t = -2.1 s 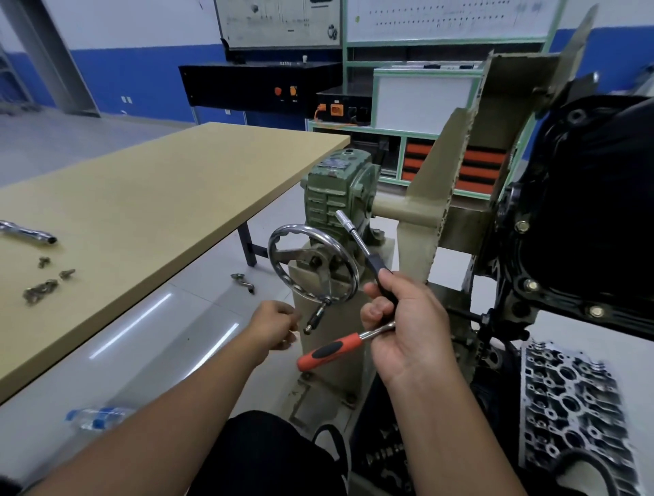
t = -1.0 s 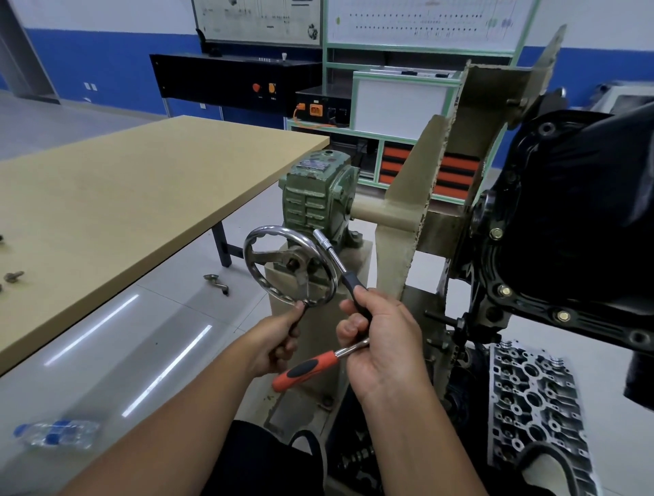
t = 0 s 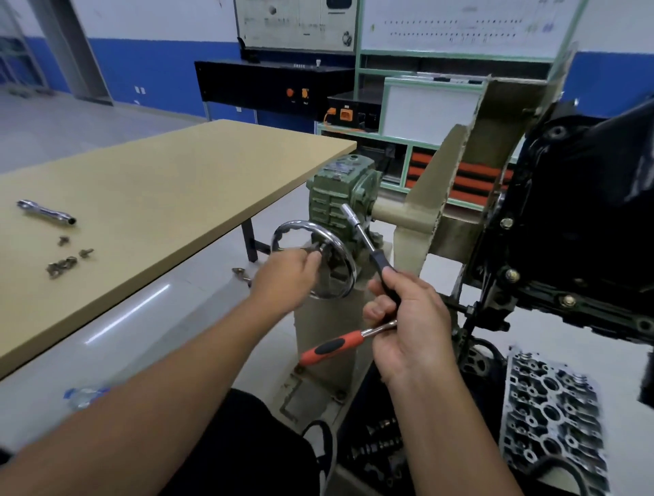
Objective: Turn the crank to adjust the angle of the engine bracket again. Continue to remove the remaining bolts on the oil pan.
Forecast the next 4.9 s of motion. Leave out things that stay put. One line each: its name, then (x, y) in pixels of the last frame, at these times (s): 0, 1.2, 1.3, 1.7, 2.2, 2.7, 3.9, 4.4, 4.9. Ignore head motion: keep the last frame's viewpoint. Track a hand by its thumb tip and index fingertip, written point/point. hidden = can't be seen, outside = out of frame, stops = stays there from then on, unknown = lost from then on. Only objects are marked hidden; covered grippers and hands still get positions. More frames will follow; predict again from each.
red-handled ratchet wrench with socket extension: (385, 276) (375, 268) (370, 277) (382, 295) (370, 276) (599, 312) outside (626, 49) (598, 55)
chrome crank handwheel: (316, 259) (313, 259) (313, 260) (314, 258) (314, 260) (306, 239) stops
engine with black oil pan: (580, 225) (576, 216) (576, 216) (595, 212) (646, 209) outside stops
left hand: (313, 249)/(305, 276) (313, 333)/(305, 326) (285, 326)/(281, 318) (263, 249)/(255, 256) (304, 315)/(292, 328) (494, 252)/(507, 200) (513, 168)/(534, 155) (557, 45)/(609, 63) outside/(604, 79)
right hand: (376, 277)/(389, 269) (365, 275)/(380, 270) (362, 281)/(377, 275) (376, 304)/(390, 296) (358, 288)/(377, 280) (545, 303)/(604, 300) outside (599, 29)/(645, 3) outside

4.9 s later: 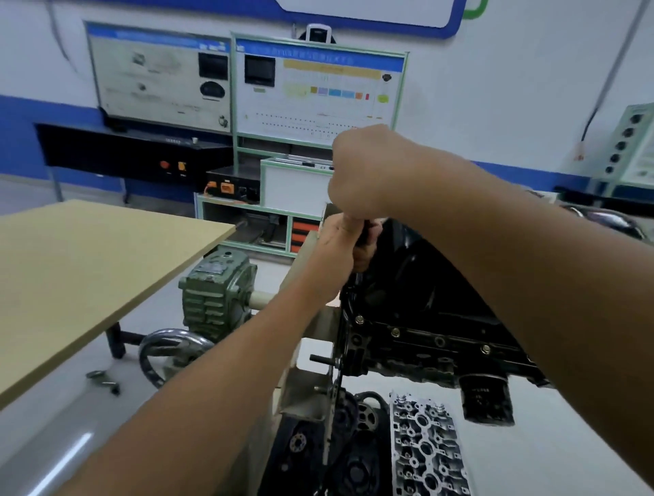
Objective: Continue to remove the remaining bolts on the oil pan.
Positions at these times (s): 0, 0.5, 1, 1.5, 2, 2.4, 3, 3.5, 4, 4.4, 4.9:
red-handled ratchet wrench with socket extension: (364, 230) (382, 198) (358, 200) (369, 186) (359, 194) (381, 188) (385, 194) (379, 205) (393, 208) (390, 199) (378, 191)
left hand: (363, 198)/(373, 239) (367, 240)/(380, 241) (334, 278)/(350, 275) (366, 212)/(378, 199) (373, 226)/(368, 210) (386, 201)/(395, 200) (381, 221)/(392, 196) (379, 231)/(392, 223) (379, 243)/(391, 221) (377, 243)/(386, 243) (365, 252)/(368, 247)
right hand: (343, 173)/(354, 188) (356, 199)/(367, 174) (355, 181)/(376, 184) (368, 175)/(384, 162) (403, 194)/(410, 193) (462, 175)/(441, 176) (423, 143)/(389, 164) (396, 158)/(371, 176) (344, 165)/(357, 192) (441, 115)/(348, 189) (377, 146)/(374, 163)

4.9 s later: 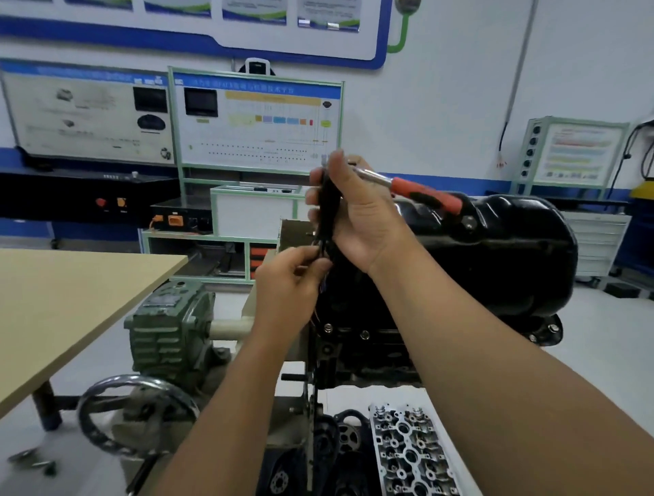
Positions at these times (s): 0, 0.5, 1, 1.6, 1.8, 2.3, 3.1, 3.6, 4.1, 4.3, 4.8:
red-handled ratchet wrench with socket extension: (329, 196) (324, 196) (324, 191) (318, 190) (331, 187) (325, 189) (313, 197) (316, 196) (326, 188) (330, 192) (328, 185)
left hand: (325, 260)/(326, 255) (332, 269)/(318, 267) (326, 272)/(314, 269) (318, 275)/(322, 268) (327, 275)/(320, 269) (313, 273)/(324, 268) (320, 277)/(321, 267) (316, 280)/(324, 271) (315, 273)/(314, 267) (301, 283)/(312, 288) (312, 282)/(321, 259)
right hand: (323, 150)/(322, 169) (310, 168)/(315, 174) (327, 160)/(313, 169) (322, 160)/(320, 172) (347, 146)/(316, 173) (338, 151)/(324, 170) (327, 173)/(340, 177) (326, 172)/(324, 168) (342, 152)/(328, 162) (349, 149)/(321, 173) (341, 153)/(322, 163)

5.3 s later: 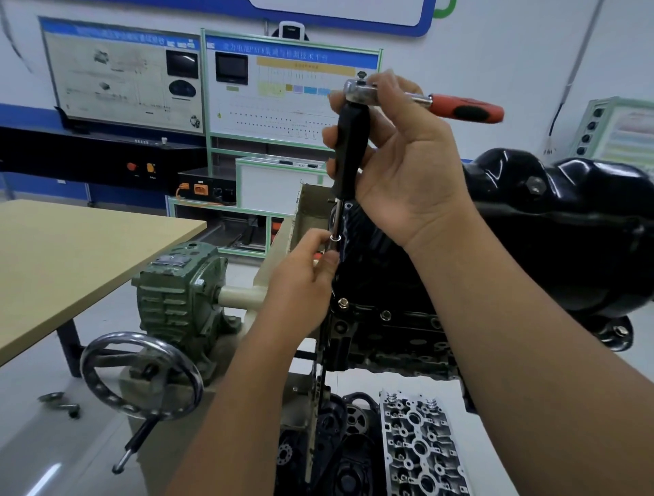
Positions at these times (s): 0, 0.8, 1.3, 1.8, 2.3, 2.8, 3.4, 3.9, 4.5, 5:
red-handled ratchet wrench with socket extension: (353, 133) (400, 130) (409, 117) (297, 169) outside outside outside (250, 280) (354, 185) (359, 177)
small hex bolt: hidden (325, 259) (283, 224) (220, 256) hidden hidden hidden hidden hidden hidden
left hand: (334, 250)/(345, 249) (335, 262)/(342, 262) (294, 227)/(301, 229) (265, 260)/(273, 265) outside outside outside (261, 319)/(261, 289) (354, 221)/(367, 180) (362, 216)/(367, 180)
right hand: (368, 88)/(359, 94) (429, 65)/(402, 91) (457, 50)/(422, 71) (305, 88)/(283, 103) outside outside outside (278, 233)/(238, 269) (398, 165)/(391, 142) (387, 137)/(376, 120)

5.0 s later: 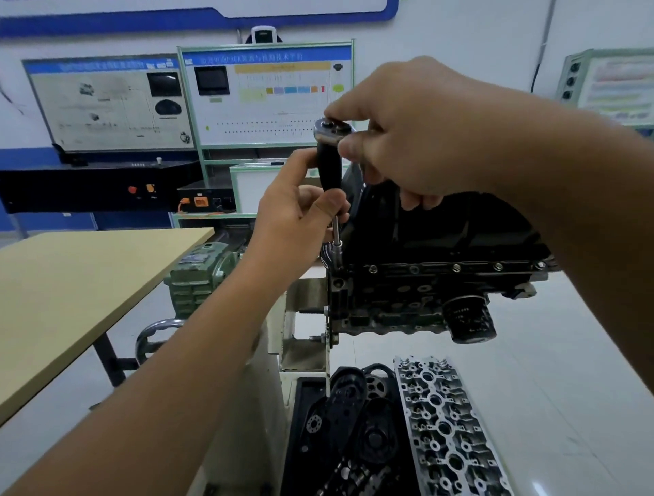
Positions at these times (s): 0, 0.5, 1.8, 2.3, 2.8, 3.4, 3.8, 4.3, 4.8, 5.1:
red-handled ratchet wrench with socket extension: (329, 162) (330, 168) (326, 205) (324, 186) (332, 157) (330, 163) (349, 156) (343, 155) (340, 155) (346, 172)
left hand: (337, 190)/(336, 163) (343, 196)/(339, 169) (346, 264)/(331, 264) (345, 198)/(346, 196) (343, 194)/(345, 189) (336, 197)/(339, 191) (346, 202)/(344, 203) (350, 204)/(342, 206) (343, 222)/(350, 207) (349, 233)/(353, 218)
right hand: (339, 132)/(334, 121) (323, 131)/(340, 145) (307, 129)/(319, 143) (309, 139)/(336, 138) (377, 135)/(372, 146) (324, 115)/(319, 108) (367, 98)/(333, 107) (353, 113)/(341, 104) (357, 102)/(346, 112) (362, 116)/(345, 117)

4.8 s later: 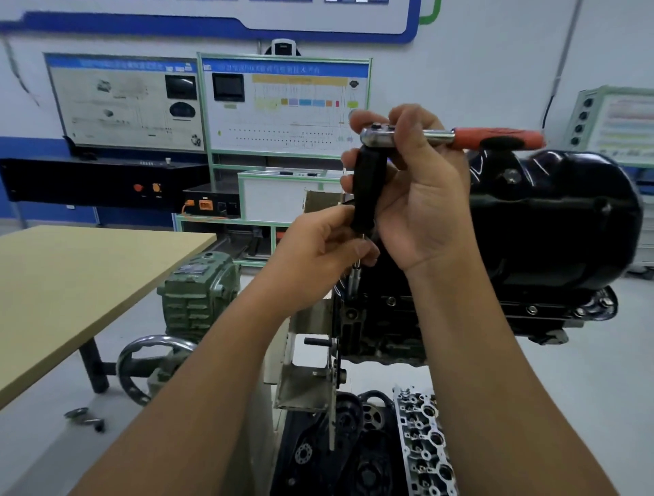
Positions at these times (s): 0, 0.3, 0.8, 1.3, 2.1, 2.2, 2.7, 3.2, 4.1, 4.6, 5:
red-handled ratchet wrench with socket extension: (370, 172) (377, 193) (373, 172) (350, 178) (383, 174) (375, 173) (376, 174) (375, 192) (379, 182) (377, 173) (381, 172)
left hand: (363, 247)/(374, 231) (370, 260)/(378, 245) (368, 250)/(365, 239) (360, 249)/(364, 239) (372, 256)/(368, 255) (372, 257)/(369, 255) (369, 260)/(368, 255) (371, 259)/(369, 251) (374, 268)/(365, 262) (367, 264)/(356, 268) (371, 263)/(364, 266)
right hand: (397, 114)/(384, 124) (408, 130)/(388, 129) (400, 117)/(368, 125) (361, 133)/(347, 122) (419, 123)/(382, 128) (405, 122)/(381, 129) (405, 123)/(385, 127) (372, 134)/(377, 114) (426, 120)/(386, 131) (410, 118)/(385, 123) (413, 120)/(392, 110)

